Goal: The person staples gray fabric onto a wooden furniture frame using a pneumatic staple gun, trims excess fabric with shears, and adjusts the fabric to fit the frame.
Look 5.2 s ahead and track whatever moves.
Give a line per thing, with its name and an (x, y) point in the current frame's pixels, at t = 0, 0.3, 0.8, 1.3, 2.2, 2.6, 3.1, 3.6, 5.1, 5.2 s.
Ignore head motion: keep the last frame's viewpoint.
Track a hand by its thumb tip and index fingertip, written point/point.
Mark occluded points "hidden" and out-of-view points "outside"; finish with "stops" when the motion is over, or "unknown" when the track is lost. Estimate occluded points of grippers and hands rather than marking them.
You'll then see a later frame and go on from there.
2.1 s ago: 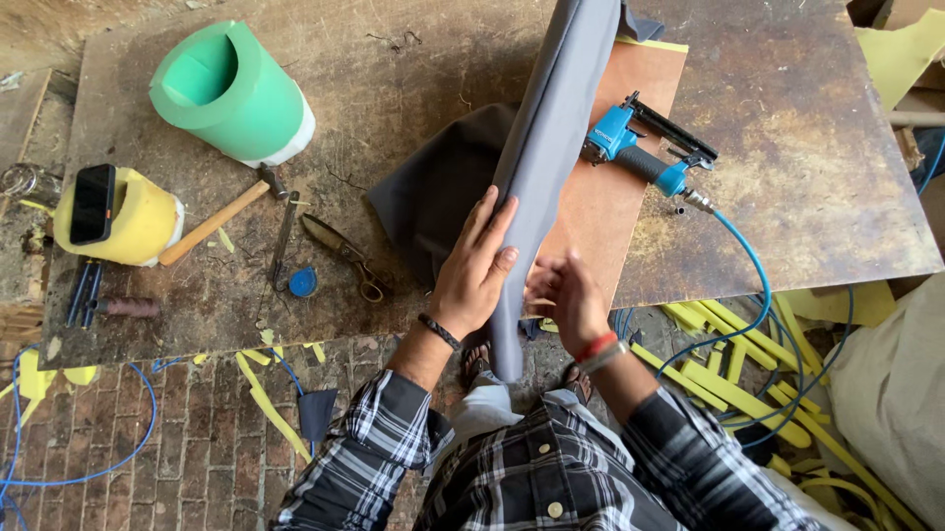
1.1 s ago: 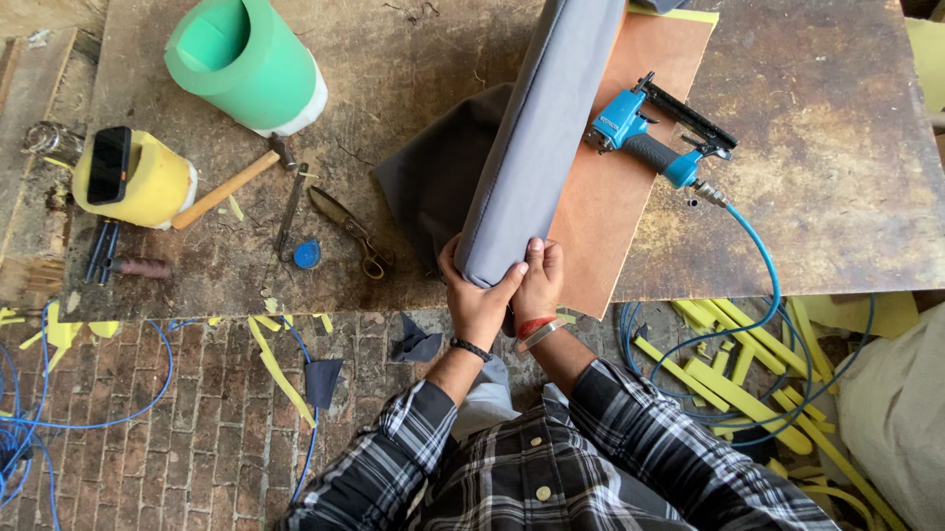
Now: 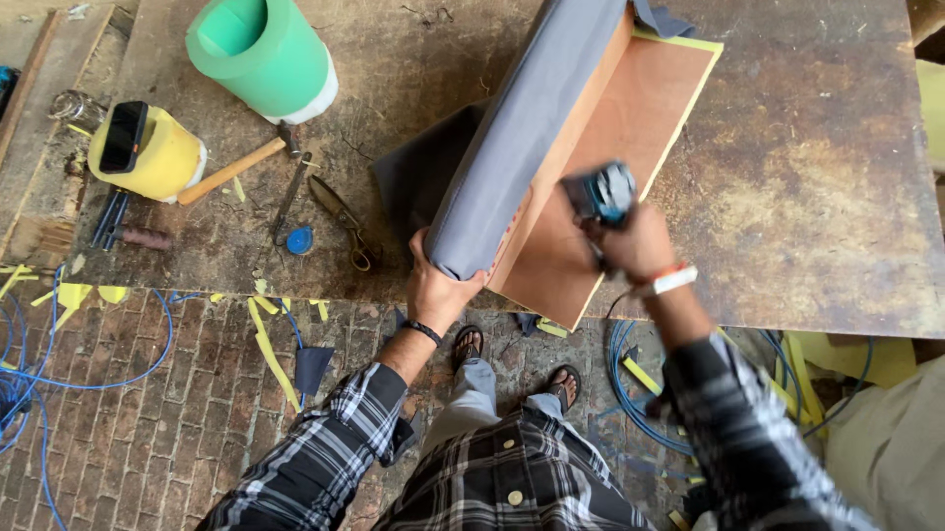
wooden furniture frame covered in gray fabric: (543, 145) (546, 148) (544, 146) (598, 117) (565, 204) (555, 202) (549, 202) (543, 209) (504, 156) (502, 147)
blue pneumatic staple gun: (605, 204) (553, 270) (599, 267) (788, 227) (831, 266) stops
left hand: (484, 271)/(427, 228) (482, 274)/(425, 227) (487, 272)/(425, 227) (411, 224)/(405, 167) (525, 211)/(520, 153) (515, 238)/(522, 206) (480, 230)/(472, 231) (455, 285)/(448, 299) (424, 145)/(414, 126) (427, 141)/(416, 121)
right hand: (581, 225)/(603, 214) (537, 275)/(546, 281) (588, 278)/(596, 277) (776, 213)/(806, 195) (736, 291)/(777, 271) (589, 230)/(600, 168) (560, 240)/(556, 155) (554, 168)/(567, 123) (584, 120)/(585, 137) (585, 108)/(584, 122)

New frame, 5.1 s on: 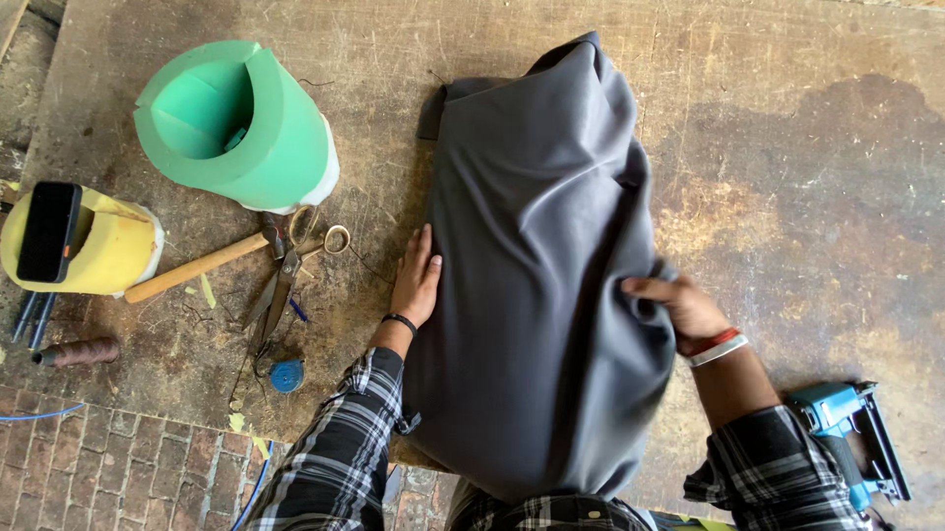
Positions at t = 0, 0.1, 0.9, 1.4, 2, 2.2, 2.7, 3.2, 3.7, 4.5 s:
wooden furniture frame covered in gray fabric: (534, 288) (535, 281) (528, 272) (523, 257) (532, 253) (533, 257) (547, 267) (557, 290) (562, 288) (565, 236)
left hand: (440, 253)/(427, 221) (444, 250)/(432, 218) (452, 245)/(435, 214) (436, 245)/(422, 217) (525, 194)/(524, 148) (479, 271)/(458, 231) (589, 306)/(590, 259) (606, 387)/(610, 337) (628, 433)/(625, 382) (578, 162)/(536, 115)
right hand: (640, 283)/(629, 280) (644, 275)/(634, 270) (550, 240)/(551, 232) (590, 268)/(563, 238) (599, 269)/(572, 248) (600, 255)/(573, 227) (659, 340)/(637, 311) (626, 340)/(644, 322) (746, 155)/(653, 178) (642, 95)/(667, 66)

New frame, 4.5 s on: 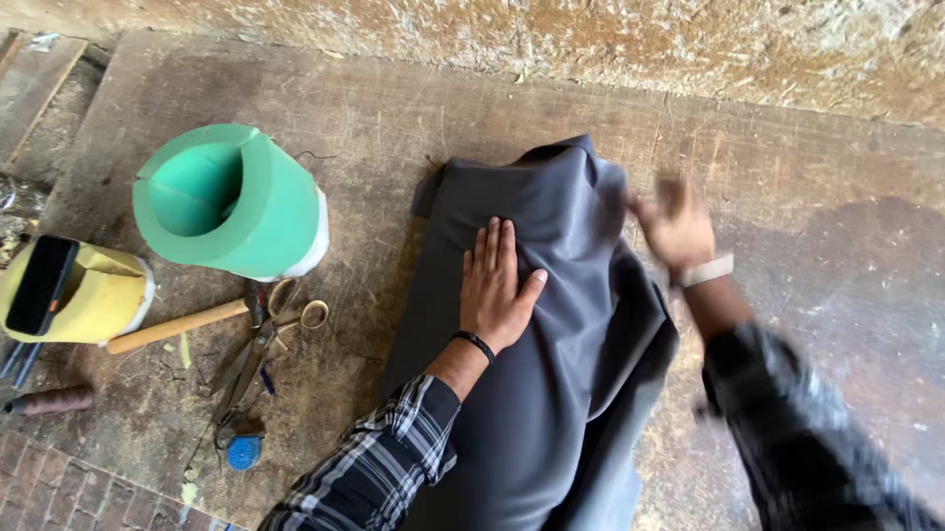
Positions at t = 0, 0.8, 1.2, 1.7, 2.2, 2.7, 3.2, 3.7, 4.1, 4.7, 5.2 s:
wooden furniture frame covered in gray fabric: (524, 347) (515, 336) (518, 329) (525, 324) (539, 342) (551, 356) (550, 384) (535, 369) (538, 374) (552, 391) (554, 477)
left hand: (543, 272)/(505, 220) (550, 270)/(504, 219) (504, 240)/(463, 221) (579, 241)/(566, 186) (594, 250)/(599, 205) (610, 267)/(611, 216) (612, 270)/(615, 219) (559, 414)/(569, 362) (576, 527)/(595, 485) (473, 508)/(437, 473) outside
right hand: (619, 204)/(651, 175) (516, 200)/(541, 180) (545, 153)/(539, 163) (551, 150)/(543, 159) (643, 178)/(628, 164) (681, 250)/(703, 255) (676, 363)/(682, 346) (637, 352)/(650, 353) (645, 412)/(692, 399) outside/(674, 485) outside

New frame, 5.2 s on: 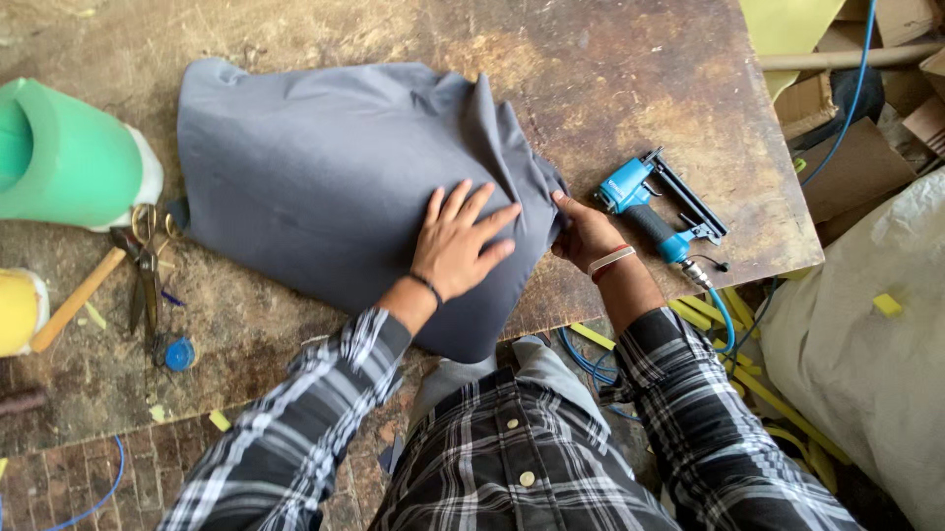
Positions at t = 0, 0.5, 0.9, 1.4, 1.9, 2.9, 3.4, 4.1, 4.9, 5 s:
wooden furniture frame covered in gray fabric: (376, 199) (377, 195) (380, 220) (412, 257) (398, 243) (383, 162) (192, 109) (125, 113) (153, 60) (145, 61)
left hand: (507, 245)/(512, 206) (524, 212)/(504, 135) (561, 207)/(556, 183) (563, 177)/(547, 168) (508, 182)/(509, 149) (253, 245)/(266, 259) outside outside outside outside
right hand: (556, 194)/(554, 201) (546, 205)/(557, 186) (578, 185)/(582, 186) (568, 176)/(584, 182) (562, 182)/(576, 186) outside outside outside outside outside

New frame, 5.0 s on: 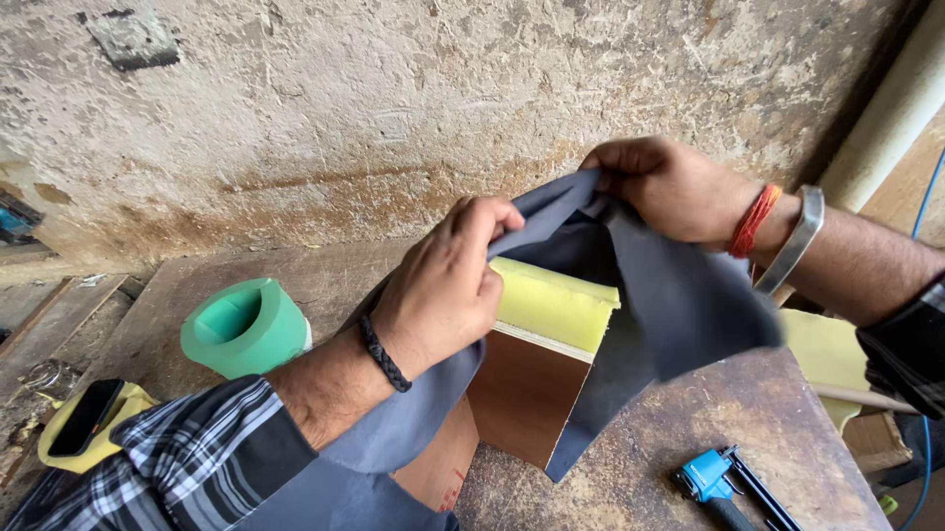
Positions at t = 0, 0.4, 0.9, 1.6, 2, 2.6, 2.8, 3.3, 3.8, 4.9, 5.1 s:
wooden furniture frame covered in gray fabric: (480, 383) (470, 362) (459, 402) (486, 413) (452, 436) (433, 501) (428, 485) (419, 481) (464, 450) (468, 417) (458, 417)
left hand: (487, 261)/(511, 225) (452, 236)/(477, 221) (469, 267)/(485, 249) (551, 363)/(594, 364) (552, 368)/(579, 370) (505, 371)/(505, 377) (500, 380)/(492, 382) (521, 401)/(527, 385) (567, 362)/(597, 276) (528, 317)/(584, 286) (520, 316)/(598, 256)
right hand: (591, 192)/(574, 188) (605, 385)/(603, 290) (593, 344)/(609, 267) (609, 252)/(598, 248) (591, 393)/(611, 315) (633, 408)/(617, 371) (622, 404)/(601, 372) (620, 440)/(598, 420) (620, 409)/(601, 396) (672, 479)/(705, 448) (691, 511)/(726, 482)

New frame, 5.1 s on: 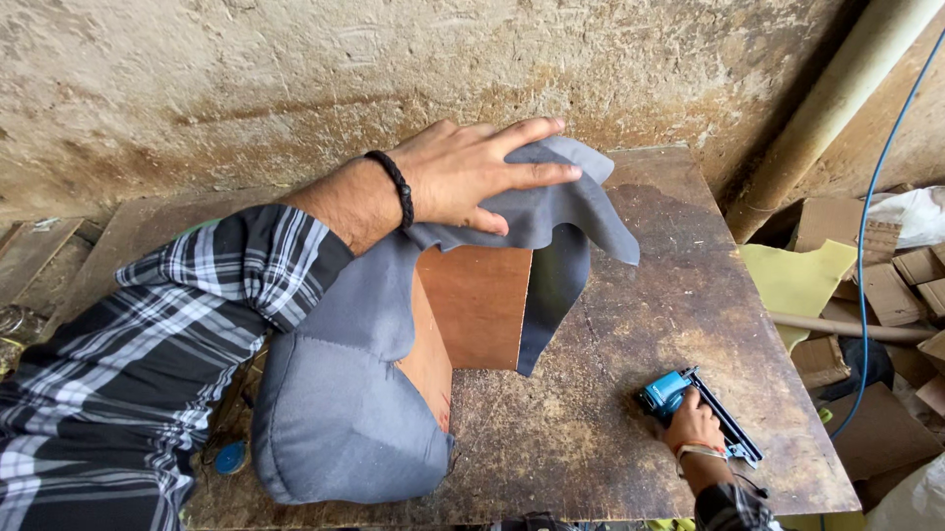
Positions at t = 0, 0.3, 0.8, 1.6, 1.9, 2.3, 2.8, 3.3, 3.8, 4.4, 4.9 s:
wooden furniture frame covered in gray fabric: (428, 317) (413, 326) (386, 323) (382, 336) (384, 297) (384, 297) (408, 254) (314, 396) stops
blue pneumatic staple gun: (694, 413) (637, 397) (560, 301) (537, 314) (574, 370) (580, 394) (544, 415) stops
brass-handled shears: hidden hidden hidden hidden hidden hidden (218, 368) (218, 368) (261, 370) (233, 396) outside
left hand: (496, 238)/(575, 172) (492, 241)/(583, 157) (487, 243)/(594, 141) (454, 252)/(589, 162) (488, 230)/(541, 89) (261, 323)/(273, 237) (333, 452)/(331, 406) (301, 418)/(288, 405) (277, 399)/(254, 381) (252, 415)/(254, 409) outside
right hand: (653, 424)/(686, 399) (620, 406)/(631, 386) (549, 347)/(572, 272) (536, 353)/(546, 289) (578, 394)/(576, 353) (562, 417)/(564, 388) (451, 427)/(460, 429) outside/(379, 493) outside/(339, 503) outside/(355, 518) outside

